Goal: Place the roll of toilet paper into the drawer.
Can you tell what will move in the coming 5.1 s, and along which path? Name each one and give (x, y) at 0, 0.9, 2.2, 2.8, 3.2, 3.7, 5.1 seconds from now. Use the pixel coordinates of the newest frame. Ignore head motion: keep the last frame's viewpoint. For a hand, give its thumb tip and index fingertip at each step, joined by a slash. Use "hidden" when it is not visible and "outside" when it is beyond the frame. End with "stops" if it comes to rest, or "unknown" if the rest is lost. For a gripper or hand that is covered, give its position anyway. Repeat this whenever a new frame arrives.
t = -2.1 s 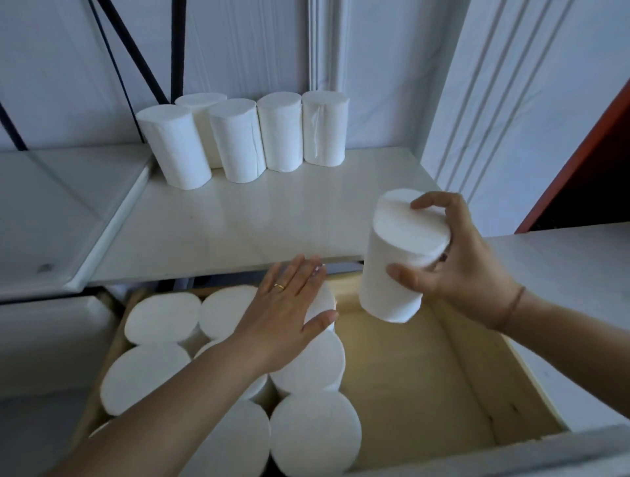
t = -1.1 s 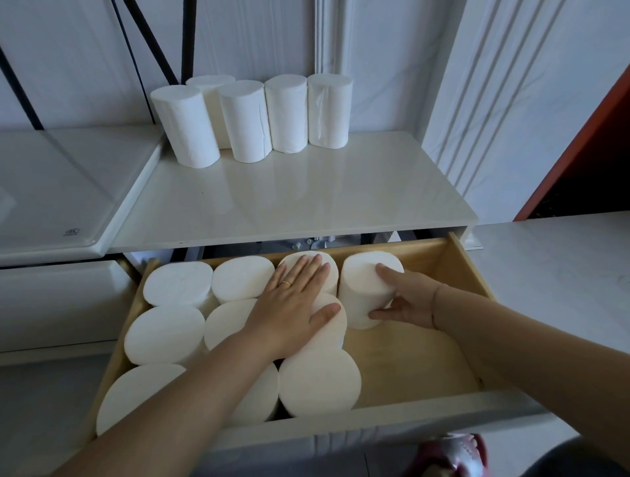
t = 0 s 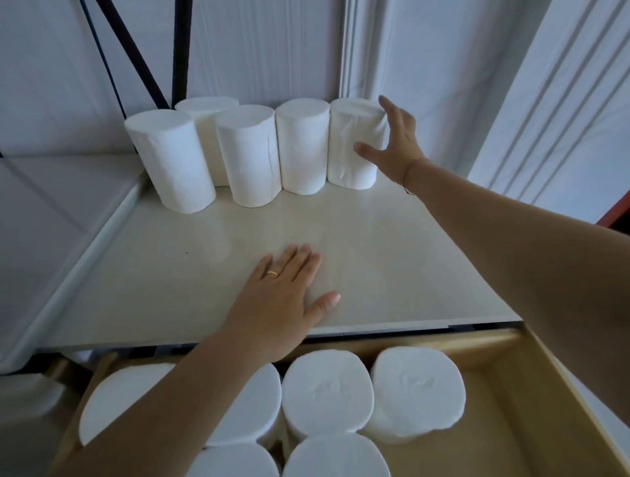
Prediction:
white toilet paper roll: (354, 143) (483, 241) (426, 476) (437, 466) stops
white toilet paper roll: (303, 146) (303, 146) (303, 146) (303, 146) (303, 146) (296, 154) (526, 472)
left hand: (332, 290)/(318, 241) (351, 384)/(335, 306) (361, 461)/(341, 361) (320, 381)/(303, 302) (309, 312)/(295, 256) (311, 316)/(295, 260) outside/(379, 381)
right hand: (356, 144)/(382, 99) (476, 233)/(514, 174) (446, 467)/(445, 440) (375, 251)/(390, 214) (303, 147)/(327, 104) (279, 136)/(302, 110) (500, 453)/(486, 370)

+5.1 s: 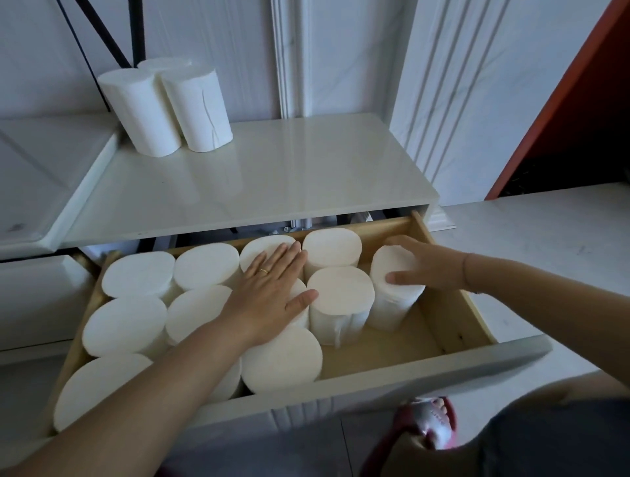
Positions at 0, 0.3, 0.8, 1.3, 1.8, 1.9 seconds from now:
white toilet paper roll: (395, 285) (413, 331) (353, 346) (352, 345) hidden hidden
left hand: (311, 287)/(304, 243) (311, 287)/(304, 243) (312, 287)/(303, 242) (219, 228)/(206, 191) (201, 208)/(194, 180) (202, 209)/(197, 181)
right hand: (380, 277)/(382, 240) (405, 321)/(404, 304) (358, 333)/(364, 339) (250, 172)/(258, 151) (172, 108)/(191, 68) (169, 98)/(190, 69)

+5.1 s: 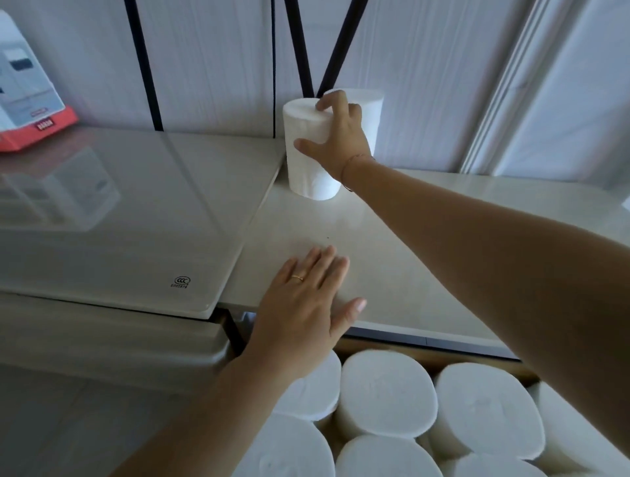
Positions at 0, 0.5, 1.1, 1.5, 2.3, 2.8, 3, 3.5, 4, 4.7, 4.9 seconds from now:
white toilet paper roll: (311, 149) (398, 214) outside outside outside stops
white toilet paper roll: (364, 118) (364, 118) (364, 118) (364, 118) (364, 118) (364, 118) (348, 134) (363, 143) outside hidden hidden
left hand: (359, 295)/(345, 247) (362, 295)/(344, 249) outside outside (545, 422)/(504, 319) (383, 289)/(366, 234) (386, 291)/(367, 236) (387, 293)/(371, 241) outside unknown
right hand: (297, 140)/(318, 108) (386, 206)/(423, 164) outside outside (612, 367)/(607, 312) (365, 157)/(384, 110) (351, 129)/(366, 92) (356, 138)/(387, 112) outside unknown

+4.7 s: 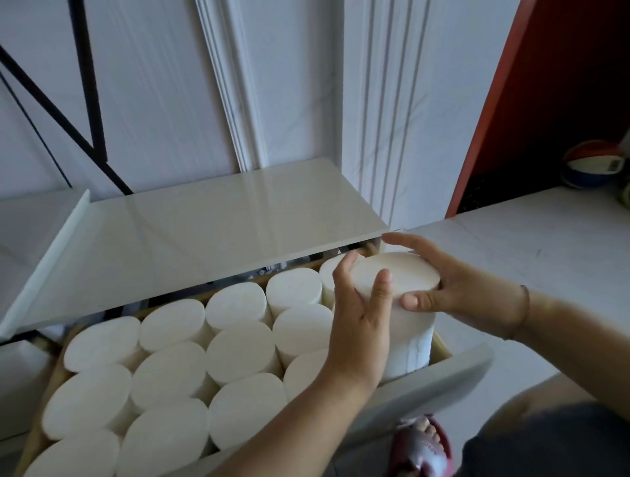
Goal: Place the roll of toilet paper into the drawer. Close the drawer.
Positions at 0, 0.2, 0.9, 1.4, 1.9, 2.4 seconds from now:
white toilet paper roll: (397, 313) (395, 323) (396, 367) (371, 380) stops
wooden drawer with white front: (246, 372) (246, 372) (246, 372) (246, 372) (276, 363) (268, 316)
left hand: (387, 273)/(362, 244) (384, 293)/(363, 269) (385, 362)/(382, 327) (260, 415)/(248, 358) (209, 461)/(200, 405) (201, 333)/(193, 293)
right hand: (403, 301)/(379, 239) (395, 281)/(379, 272) (403, 354)/(409, 342) (284, 418)/(296, 347) (250, 451)/(269, 367) (248, 321)/(258, 272)

